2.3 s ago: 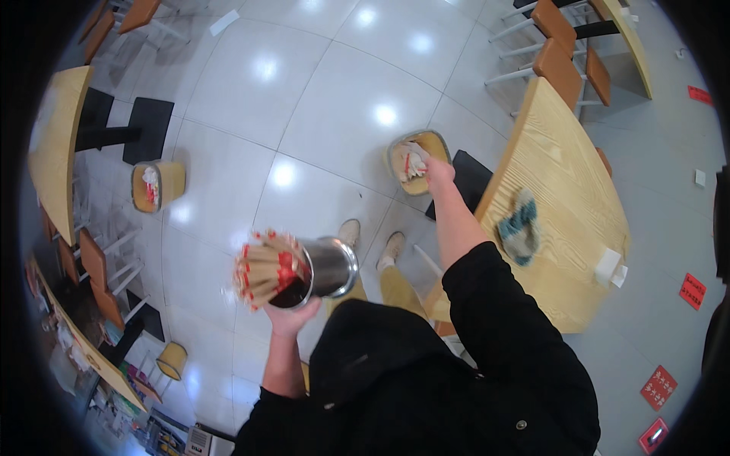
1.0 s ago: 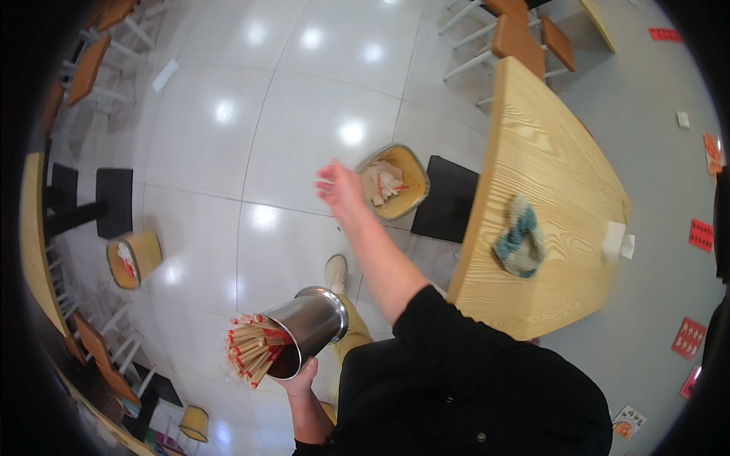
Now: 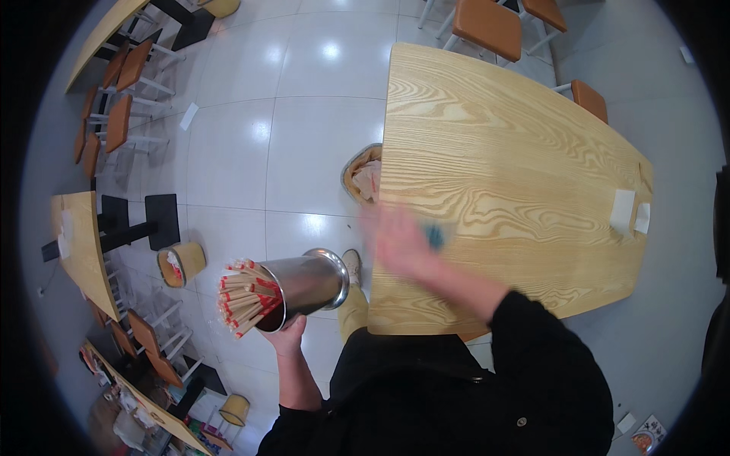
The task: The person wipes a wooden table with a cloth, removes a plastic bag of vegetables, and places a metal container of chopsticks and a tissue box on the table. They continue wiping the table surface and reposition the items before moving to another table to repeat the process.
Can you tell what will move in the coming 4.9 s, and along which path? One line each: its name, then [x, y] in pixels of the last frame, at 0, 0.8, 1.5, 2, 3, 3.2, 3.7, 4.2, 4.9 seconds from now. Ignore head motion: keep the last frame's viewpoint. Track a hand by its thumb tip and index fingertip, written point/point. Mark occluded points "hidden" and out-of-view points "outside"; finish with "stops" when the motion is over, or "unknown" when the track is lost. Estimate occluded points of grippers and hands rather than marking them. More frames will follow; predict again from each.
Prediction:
metal container of chopsticks: [290, 288] [321, 315] [439, 221] [436, 212] [441, 199] stops
teal and gray cloth: [413, 236] [432, 343] [488, 305] [557, 156] [565, 297] [562, 299] [560, 299] [550, 274] [606, 169]
left hand: [299, 313]/[260, 291] [332, 330]/[278, 280] [429, 262]/[408, 209] [354, 247]/[335, 218] [373, 259]/[350, 229] [379, 262]/[352, 232] [377, 261]/[352, 231] [370, 267]/[346, 237] [428, 276]/[425, 252]
right hand: [373, 236]/[364, 210] [411, 358]/[390, 351] [457, 320]/[448, 306] [532, 138]/[544, 119] [554, 292]/[568, 289] [551, 292]/[566, 290] [548, 291]/[562, 288] [531, 264]/[542, 249] [580, 151]/[590, 138]

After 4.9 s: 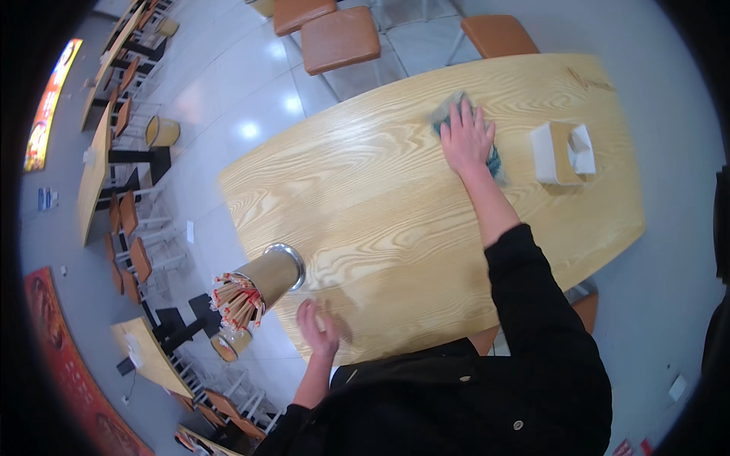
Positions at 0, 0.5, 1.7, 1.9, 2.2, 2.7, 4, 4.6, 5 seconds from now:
teal and gray cloth: [465, 135] [350, 149] [353, 128] [439, 88] [300, 179] [329, 150] [341, 122] [334, 138] [449, 132]
left hand: [326, 317]/[312, 303] [346, 282]/[328, 266] [356, 278]/[337, 263] stops
right hand: [435, 130]/[443, 105] [330, 159]/[318, 134] [337, 134]/[333, 113] [418, 77]/[433, 61] [281, 191]/[274, 166] [298, 159]/[303, 129] [314, 124]/[314, 102] [317, 146]/[316, 122] [427, 128]/[444, 104]

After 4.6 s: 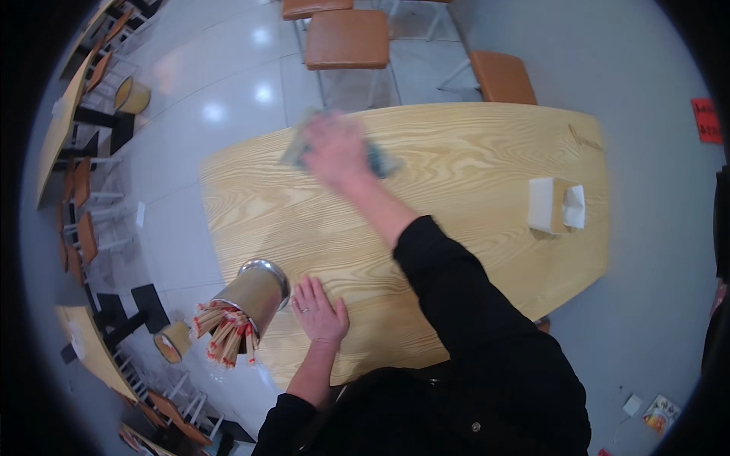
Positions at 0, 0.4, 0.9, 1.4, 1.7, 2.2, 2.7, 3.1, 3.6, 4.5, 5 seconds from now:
teal and gray cloth: [338, 148] [456, 167] [401, 191] [346, 298] [289, 322] [335, 320] [435, 276] [399, 328] [479, 280] [550, 266] [541, 316]
left hand: [341, 301]/[314, 279] [335, 299]/[308, 278] [341, 294]/[313, 272] [321, 364]/[294, 347] [313, 368]/[285, 355] [285, 381]/[262, 374] [288, 372]/[275, 362] [325, 353]/[321, 340] [361, 326]/[358, 310] [413, 295]/[420, 281] [473, 281]/[479, 277]
right hand: [317, 153]/[321, 126] [436, 158]/[457, 138] [372, 196]/[381, 167] [327, 307]/[319, 281] [281, 342]/[264, 325] [322, 329]/[314, 308] [415, 283]/[420, 261] [385, 334]/[383, 310] [521, 266]/[507, 257] [539, 254]/[550, 245] [560, 311]/[552, 303]

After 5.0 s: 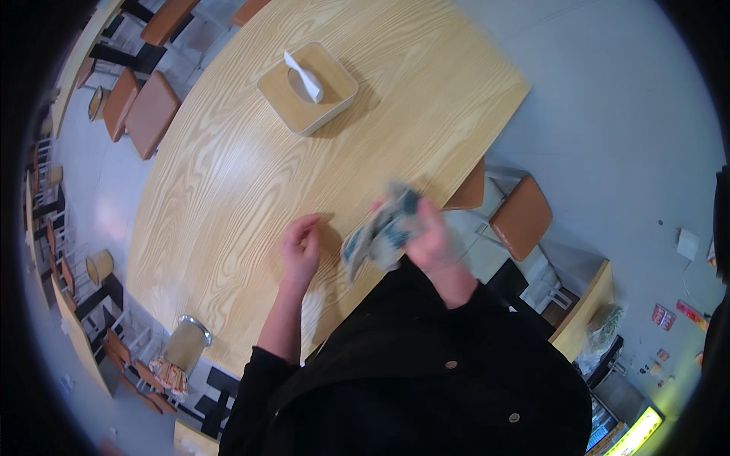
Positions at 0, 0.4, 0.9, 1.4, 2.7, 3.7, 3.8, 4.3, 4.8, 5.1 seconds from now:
teal and gray cloth: [384, 230] [436, 156] [460, 154] [416, 156] hidden hidden hidden [413, 167] stops
left hand: [313, 228]/[315, 219] [325, 224]/[328, 215] [316, 239]/[312, 232] [293, 199]/[289, 202] [239, 303]/[241, 301] [249, 304]/[252, 305] [246, 323]/[250, 324] [251, 378]/[261, 383] [293, 265]/[296, 277] [290, 264]/[296, 278]
right hand: [425, 201]/[393, 201] [495, 139]/[470, 132] [509, 116]/[486, 117] [409, 146]/[406, 149] [201, 263]/[198, 260] [204, 273]/[202, 272] [205, 276]/[204, 276] [232, 330]/[237, 324] [386, 0]/outside outside

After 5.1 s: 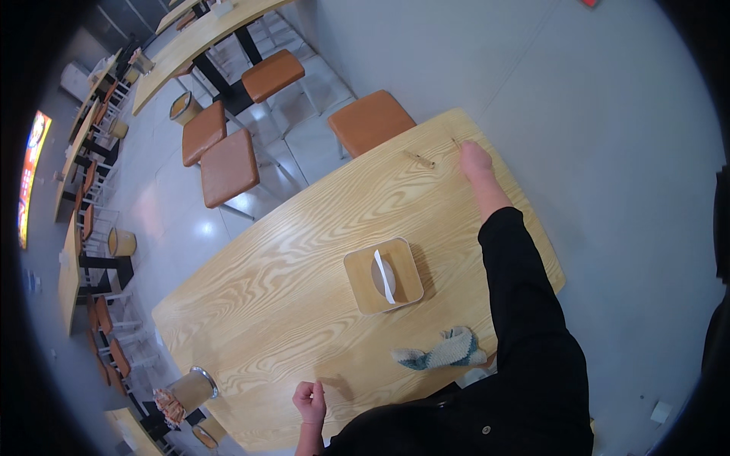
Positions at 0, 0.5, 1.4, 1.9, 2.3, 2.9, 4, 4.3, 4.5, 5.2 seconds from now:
teal and gray cloth: [445, 351] [445, 351] [445, 351] [445, 351] [445, 351] [445, 351] [455, 338] [427, 332] [393, 315] [235, 364]
white tissue box with wooden lid: [383, 276] [383, 276] [383, 276] [383, 276] [383, 276] [383, 276] [394, 270] [321, 327] [270, 392] [238, 432]
long tan wrapper scrap: [457, 144] [431, 173] [230, 445] [234, 398] [256, 350] hidden hidden hidden hidden hidden
short tan wrapper scrap: [420, 160] [421, 166] [223, 439] [220, 395] [250, 352] hidden hidden hidden hidden hidden
left hand: [318, 382]/[319, 393] [313, 378]/[315, 388] [254, 438]/[247, 432] [242, 391]/[242, 390] [268, 348]/[264, 345] [246, 402]/[247, 400] [385, 273]/[352, 243] [325, 327]/[282, 305] [278, 395]/[239, 376] [245, 440]/[218, 436]
right hand: [461, 152]/[463, 148] [436, 182]/[439, 178] [245, 438]/[247, 440] [237, 411]/[234, 411] [242, 412]/[237, 412] [242, 416]/[239, 411] [456, 333]/[455, 323] [434, 328]/[432, 310] [386, 329]/[382, 306] [240, 376]/[227, 366]

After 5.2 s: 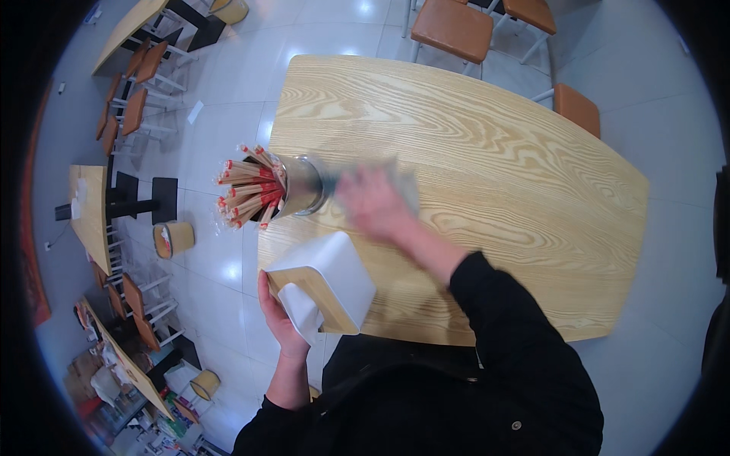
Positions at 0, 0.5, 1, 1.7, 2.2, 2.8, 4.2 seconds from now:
teal and gray cloth: [374, 192] [529, 125] [491, 269] [561, 211] [597, 147] [605, 311] [586, 243]
white tissue box with wooden lid: [322, 285] [391, 225] [412, 190] stops
left hand: [317, 300]/[260, 272] [384, 232]/[339, 196] [394, 196]/[363, 159] [496, 232]/[496, 204] [476, 230]/[469, 193] [474, 220]/[462, 187] [477, 216]/[470, 182]
right hand: [360, 208]/[352, 186] [500, 131]/[510, 110] [484, 278]/[481, 260] [541, 226]/[549, 208] [574, 148]/[579, 134] [600, 305]/[607, 307] [567, 247]/[575, 234]

